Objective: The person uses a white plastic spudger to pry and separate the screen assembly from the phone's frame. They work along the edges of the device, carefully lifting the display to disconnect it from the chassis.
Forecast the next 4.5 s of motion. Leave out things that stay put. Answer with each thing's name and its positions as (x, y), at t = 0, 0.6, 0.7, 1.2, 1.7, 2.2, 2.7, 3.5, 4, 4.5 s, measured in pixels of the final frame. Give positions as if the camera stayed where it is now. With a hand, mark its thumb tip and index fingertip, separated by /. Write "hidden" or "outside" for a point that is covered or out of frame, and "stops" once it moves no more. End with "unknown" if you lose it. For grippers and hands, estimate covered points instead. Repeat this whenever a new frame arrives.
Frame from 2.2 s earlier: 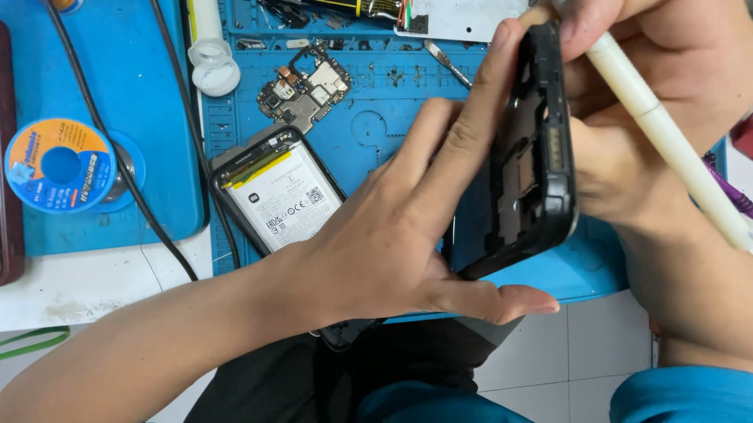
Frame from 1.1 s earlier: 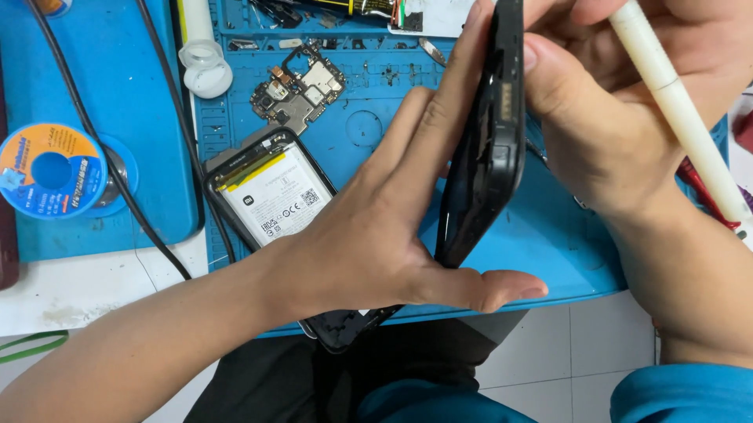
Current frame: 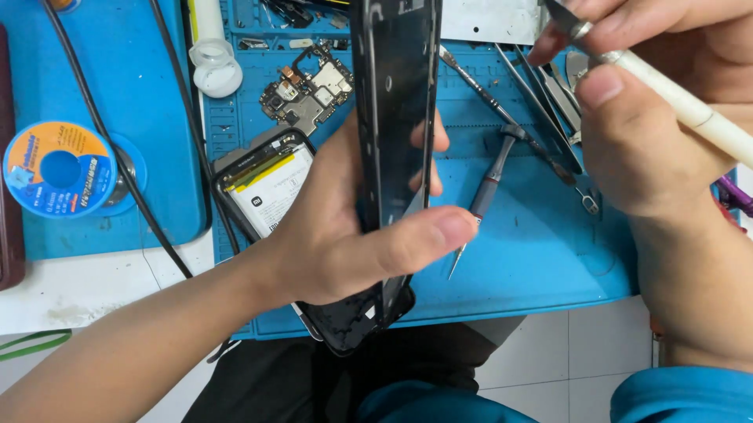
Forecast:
black phone frame: (395, 135) (374, 187) (372, 201) (381, 204) (382, 208) (377, 208) (374, 208) (376, 208) (378, 205) (377, 202)
white-handled blade tool: (676, 103) (584, 65) (565, 56) (510, 57) (498, 58) (500, 57) (495, 62) (501, 60) (510, 55) (504, 52)
left hand: (462, 224)/(444, 154) (423, 126)/(381, 198) (423, 125)/(404, 168) (420, 128)/(423, 69) (417, 128)/(427, 41) (410, 117)/(426, 42) stops
right hand: (597, 78)/(610, 34) (521, 127)/(547, 80) (515, 115)/(527, 74) (465, 119)/(460, 100) (457, 129)/(451, 99) (455, 125)/(449, 99) (454, 128)/(449, 102) (449, 123)/(453, 101) (446, 118)/(455, 104) (453, 126)/(453, 100)

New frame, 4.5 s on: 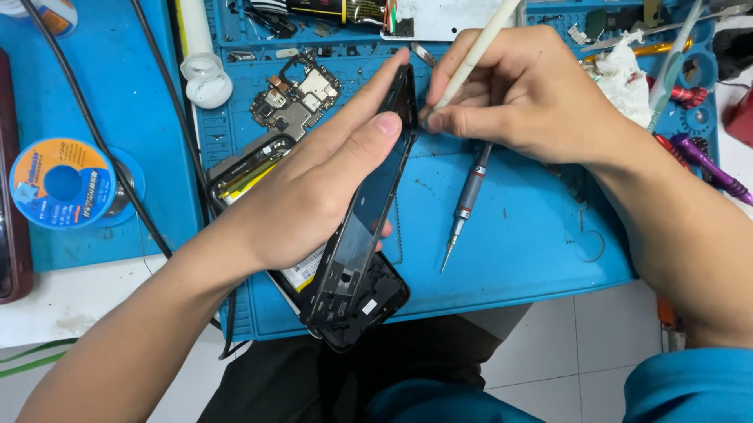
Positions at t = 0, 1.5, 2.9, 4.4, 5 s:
white-handled blade tool: (478, 52) (485, 65) (487, 64) (497, 83) (505, 75)
right hand: (435, 124)/(434, 99) (429, 112)/(431, 109) (424, 128)/(428, 114) (428, 152)/(437, 136) (427, 142)/(440, 131)

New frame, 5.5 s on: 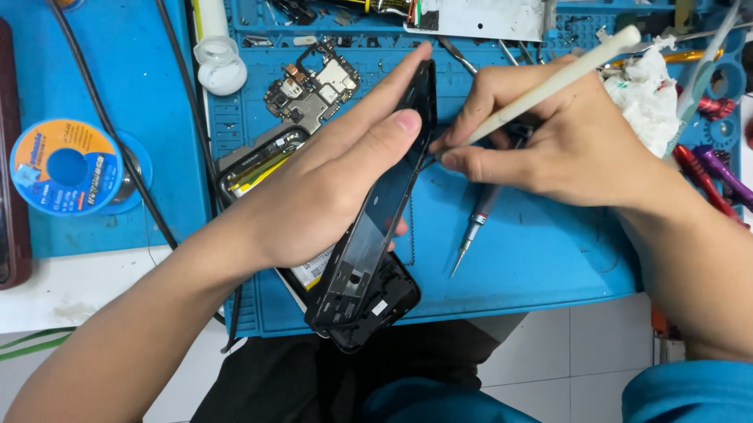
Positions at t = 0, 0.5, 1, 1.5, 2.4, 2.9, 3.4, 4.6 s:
white-handled blade tool: (529, 100) (526, 85) (533, 75) (549, 46) (565, 76) (562, 60) (547, 48) (517, 47)
right hand: (444, 160)/(457, 146) (446, 157)/(457, 142) (447, 145)/(462, 132) (480, 101)/(491, 81) (463, 108)/(474, 107) (463, 108)/(474, 100) (457, 101)/(476, 87) (450, 107)/(466, 94)

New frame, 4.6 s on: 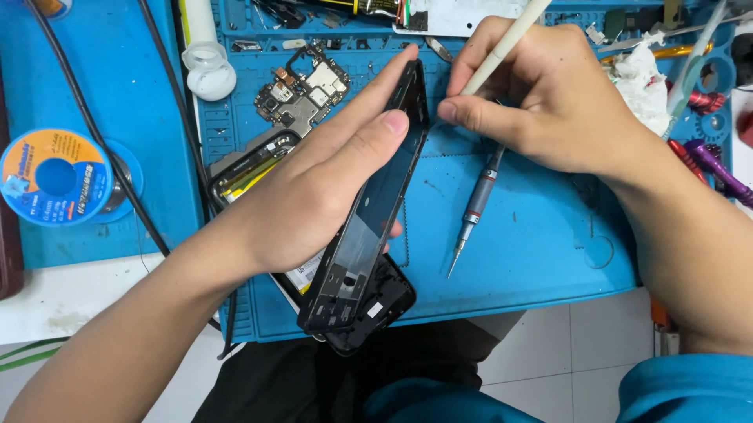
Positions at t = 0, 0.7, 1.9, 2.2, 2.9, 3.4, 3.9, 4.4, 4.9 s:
black phone frame: (368, 201) (366, 201) (367, 201) (363, 190) (370, 182) (372, 208) (393, 209) (351, 100) (398, 18)
white-handled blade tool: (504, 47) (510, 50) (514, 57) outside (622, 43) (591, 56) (584, 34) (500, 144) (522, 154)
left hand: (396, 114)/(409, 47) (394, 116)/(406, 52) (395, 114)/(403, 59) (383, 101)/(413, 36) (365, 86)/(436, 51) (386, 103)/(458, 102) (366, 112)/(439, 44) (217, 11)/outside (378, 110)/outside
right hand: (439, 109)/(455, 95) (435, 105)/(453, 94) (438, 128)/(448, 107) (515, 25)/(512, 31) outside/(559, 4) (483, 83)/(538, 35) (584, 20)/outside (471, 137)/(432, 120) (465, 127)/(454, 130)

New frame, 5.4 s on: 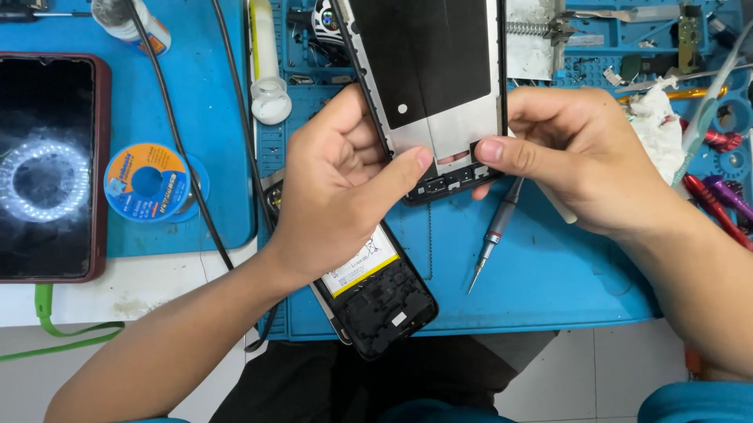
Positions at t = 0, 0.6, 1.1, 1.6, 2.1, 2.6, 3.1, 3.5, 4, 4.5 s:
black phone frame: (428, 65) (425, 68) (419, 79) (427, 86) (394, 79) (381, 97) (380, 89) (379, 92) stops
white-handled blade tool: (535, 176) (528, 177) (534, 185) (529, 186) (520, 141) (525, 131) (512, 173) hidden hidden hidden
left hand: (430, 154)/(421, 102) (425, 150)/(419, 103) (427, 153)/(421, 114) (435, 164)/(434, 119) (419, 147)/(411, 104) (418, 156)/(409, 98) (418, 156)/(411, 113) (419, 155)/(420, 126) (420, 153)/(421, 115) (419, 152)/(420, 114)
right hand: (481, 150)/(467, 147) (477, 152)/(465, 149) (475, 166)/(458, 150) (481, 176)/(448, 155) (496, 126)/(470, 107) (502, 130)/(478, 81) (474, 157)/(448, 128) (474, 161)/(446, 132) (470, 164)/(443, 134) (468, 166)/(442, 136)

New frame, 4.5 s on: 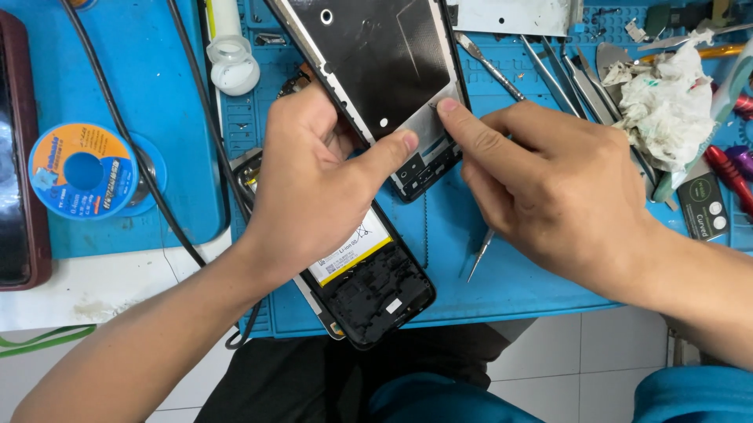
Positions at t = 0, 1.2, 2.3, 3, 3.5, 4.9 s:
right hand: (476, 142)/(448, 106) (474, 134)/(446, 102) (458, 145)/(439, 120) (466, 163)/(446, 124) (472, 169)/(451, 128) (521, 91)/(500, 86)

